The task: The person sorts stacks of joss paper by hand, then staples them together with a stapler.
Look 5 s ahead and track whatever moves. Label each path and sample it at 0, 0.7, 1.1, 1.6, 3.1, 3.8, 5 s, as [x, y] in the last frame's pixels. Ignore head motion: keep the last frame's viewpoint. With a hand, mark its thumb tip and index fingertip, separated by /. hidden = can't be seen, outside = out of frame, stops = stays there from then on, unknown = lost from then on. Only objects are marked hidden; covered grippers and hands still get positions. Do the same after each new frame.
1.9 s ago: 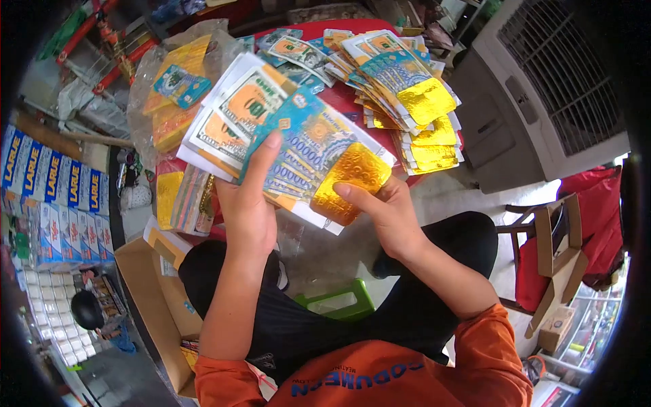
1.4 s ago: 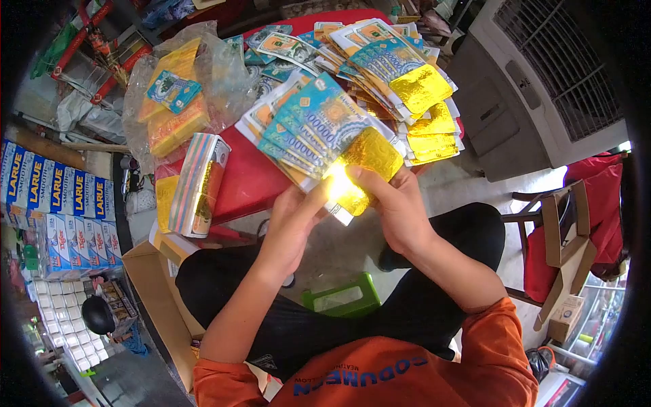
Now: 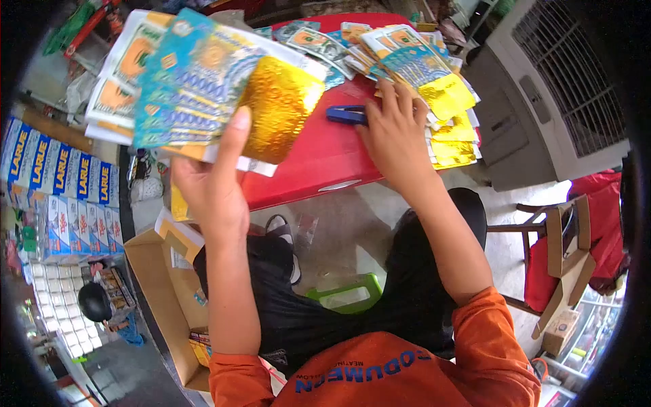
fanned joss paper bundle with gold foil and orange backing: [203, 92] [201, 103] [240, 96] [256, 102] [267, 105] [283, 112] [297, 108]
blue stapler: [349, 115] [349, 130] [342, 144] [344, 147] [344, 148] [334, 151] [407, 137]
left hand: [239, 119]/[205, 99] [234, 119]/[206, 106] [291, 131]/[261, 106] [307, 139]/[284, 115] [310, 137]/[297, 116] [326, 154]/[308, 115] [336, 135]/[314, 108]
right hand: [368, 124]/[373, 103] [347, 149]/[347, 126] [342, 158]/[333, 143] [341, 149]/[325, 134] [341, 150]/[325, 130] [336, 165]/[326, 142] [362, 143]/[373, 149]

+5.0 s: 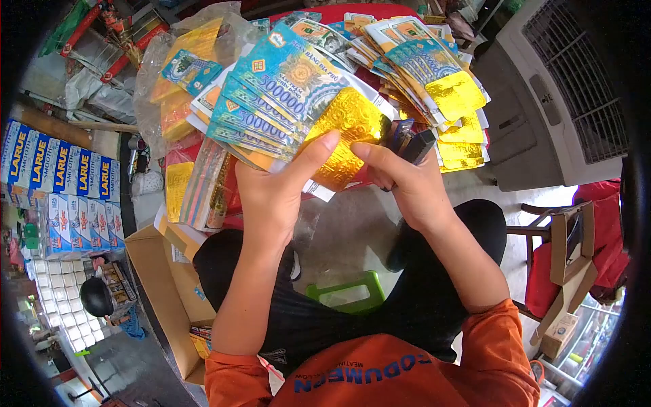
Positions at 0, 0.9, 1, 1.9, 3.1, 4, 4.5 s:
fanned joss paper bundle with gold foil and orange backing: [290, 110] [310, 139] [326, 132] [336, 153] [332, 153] [322, 156] [306, 131]
blue stapler: [412, 142] [424, 205] [439, 198] [342, 247] [391, 157] [375, 155] [407, 139]
left hand: [332, 141]/[308, 110] [193, 141]/[247, 107] [193, 136]/[262, 98] [256, 122]/[307, 120] [312, 218]/[329, 162] [298, 183]/[302, 168] [298, 160]/[283, 133]
right hand: [362, 148]/[374, 154] [401, 176]/[407, 154] [410, 174]/[420, 152] [350, 229]/[346, 221] [370, 161]/[371, 157] [356, 173]/[357, 156] [396, 138]/[388, 143]

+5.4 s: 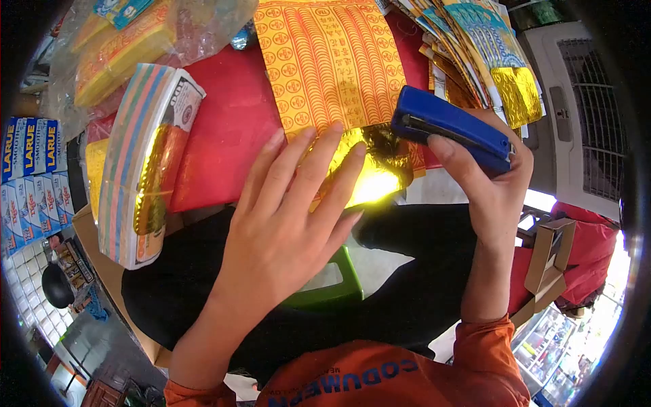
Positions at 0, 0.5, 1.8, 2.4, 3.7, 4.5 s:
fanned joss paper bundle with gold foil and orange backing: [336, 97] [335, 99] [337, 100] [335, 102] [372, 143] [379, 166]
blue stapler: [453, 130] [425, 140] [425, 125] [403, 139] [499, 115] [479, 90]
left hand: [345, 214]/[360, 156] [324, 208]/[344, 148] [322, 212]/[351, 151] [321, 219]/[336, 149] [359, 259]/[400, 214] [403, 191]/[379, 117]
right hand: [435, 143]/[443, 120] [404, 150]/[419, 132] [406, 141]/[414, 122] [384, 155]/[393, 136] [498, 117]/[484, 116] [464, 103]/[452, 91]

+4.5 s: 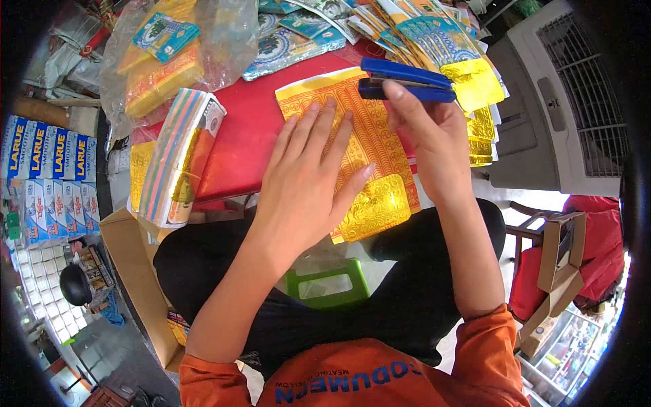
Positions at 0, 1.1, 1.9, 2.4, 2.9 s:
fanned joss paper bundle with gold foil and orange backing: [346, 153] [337, 157] [359, 156] [371, 154] [395, 137]
blue stapler: [407, 81] [334, 69] [464, 167] [415, 206] [382, 270]
left hand: [366, 169]/[344, 118] [361, 171]/[336, 126] [369, 148]/[349, 99] [378, 139]/[355, 81] [287, 90]/[363, 100]
right hand: [391, 92]/[391, 88] [316, 85]/[340, 72] [458, 171]/[447, 165] [414, 210]/[409, 205] [411, 253]/[423, 235]

